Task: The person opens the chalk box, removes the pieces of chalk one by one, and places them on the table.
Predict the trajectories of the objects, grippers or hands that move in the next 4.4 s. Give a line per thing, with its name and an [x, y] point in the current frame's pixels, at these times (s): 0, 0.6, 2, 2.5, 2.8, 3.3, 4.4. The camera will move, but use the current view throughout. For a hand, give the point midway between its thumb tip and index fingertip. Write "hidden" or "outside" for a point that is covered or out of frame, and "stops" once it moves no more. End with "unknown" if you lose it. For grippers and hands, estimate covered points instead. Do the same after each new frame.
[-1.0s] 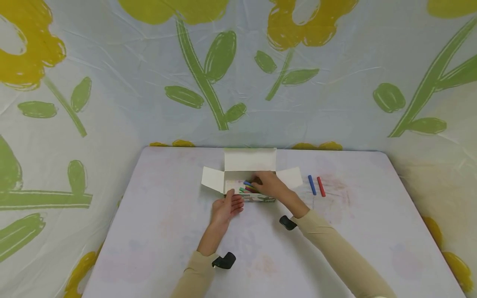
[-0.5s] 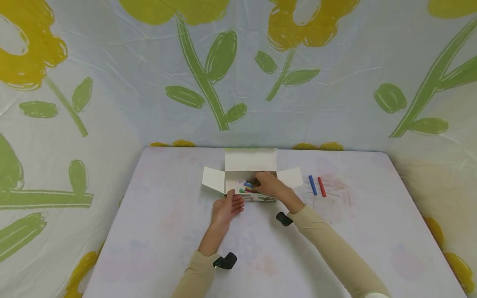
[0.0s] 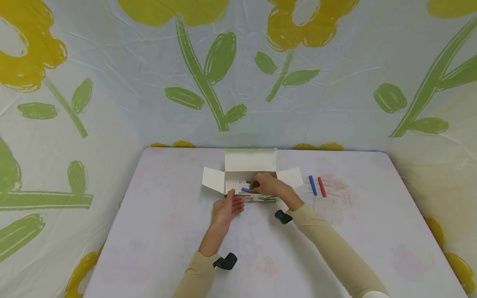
light blue chalk stick: [247, 190] [248, 191] [287, 164] [309, 164] [319, 171] [328, 184] [327, 188]
right hand: [259, 190] [258, 190] [296, 165] [318, 166] [327, 172] [335, 183] [332, 174]

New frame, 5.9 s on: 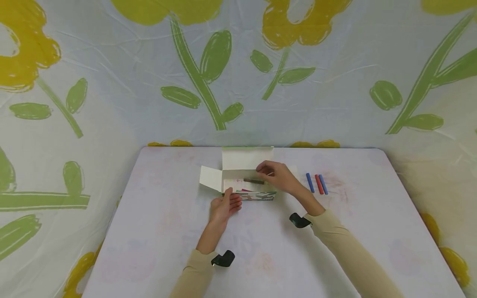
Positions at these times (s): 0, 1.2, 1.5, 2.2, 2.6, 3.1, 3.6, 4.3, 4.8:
pink chalk stick: hidden hidden [247, 185] [262, 179] [277, 177] [299, 173] [315, 170] [317, 183] [314, 188]
right hand: [265, 174] [250, 189] [253, 188] [263, 175] [280, 165] [303, 159] [321, 158] [327, 173] [322, 177]

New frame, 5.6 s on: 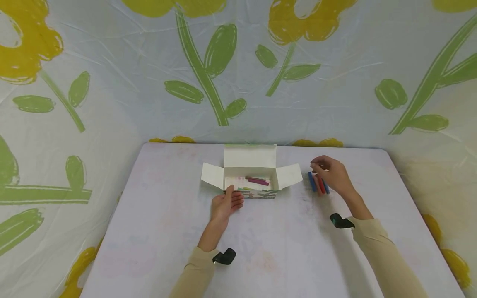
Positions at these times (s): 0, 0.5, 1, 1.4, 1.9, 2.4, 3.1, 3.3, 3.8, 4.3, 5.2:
yellow chalk stick: [247, 189] [247, 189] [247, 189] [247, 189] [247, 189] [247, 189] [248, 187] [251, 184] [259, 179] [274, 170] [311, 171]
right hand: [320, 164] [305, 159] [292, 154] [273, 162] [261, 178] [256, 186] [255, 187] [254, 183] [263, 173] [282, 162] [321, 163]

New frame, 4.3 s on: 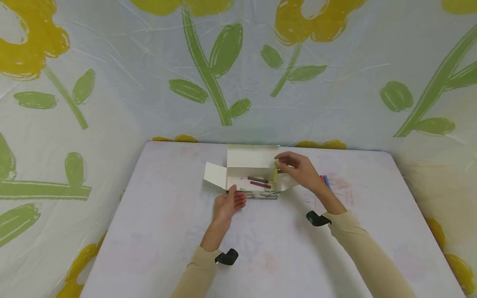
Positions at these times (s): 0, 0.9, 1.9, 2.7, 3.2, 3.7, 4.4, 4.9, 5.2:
yellow chalk stick: [277, 171] [314, 172] [318, 204] stops
right hand: [285, 163] [324, 165] [324, 196] [325, 173] [312, 160] [289, 163] [266, 180] [267, 185] [265, 186]

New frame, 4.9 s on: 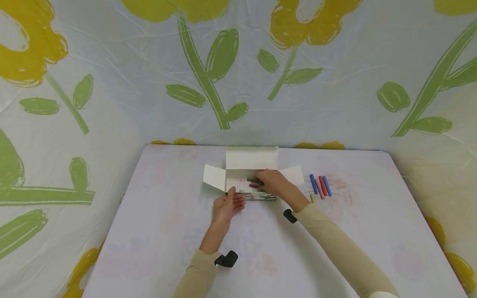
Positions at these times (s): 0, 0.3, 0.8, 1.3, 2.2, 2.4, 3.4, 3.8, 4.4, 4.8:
purple chalk stick: [256, 186] [256, 187] [261, 180] [275, 176] [313, 167] [320, 168] [335, 185] [331, 186] stops
right hand: [266, 186] [264, 188] [267, 185] [282, 175] [322, 167] [329, 168] [344, 183] [341, 185] [338, 171] [331, 164]

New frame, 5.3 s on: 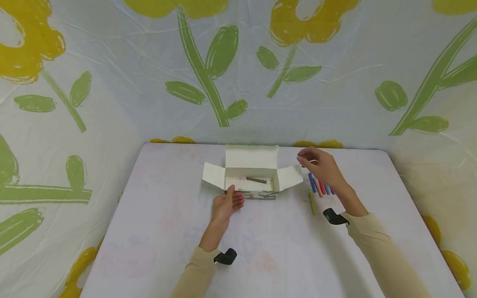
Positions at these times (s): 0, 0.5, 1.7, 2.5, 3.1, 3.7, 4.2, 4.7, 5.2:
mint green chalk stick: hidden hidden hidden hidden [246, 188] [252, 179] [271, 172] [291, 169] [312, 174]
right hand: [306, 158] [276, 166] [256, 188] [255, 191] [253, 189] [260, 179] [277, 171] [300, 167] [322, 172]

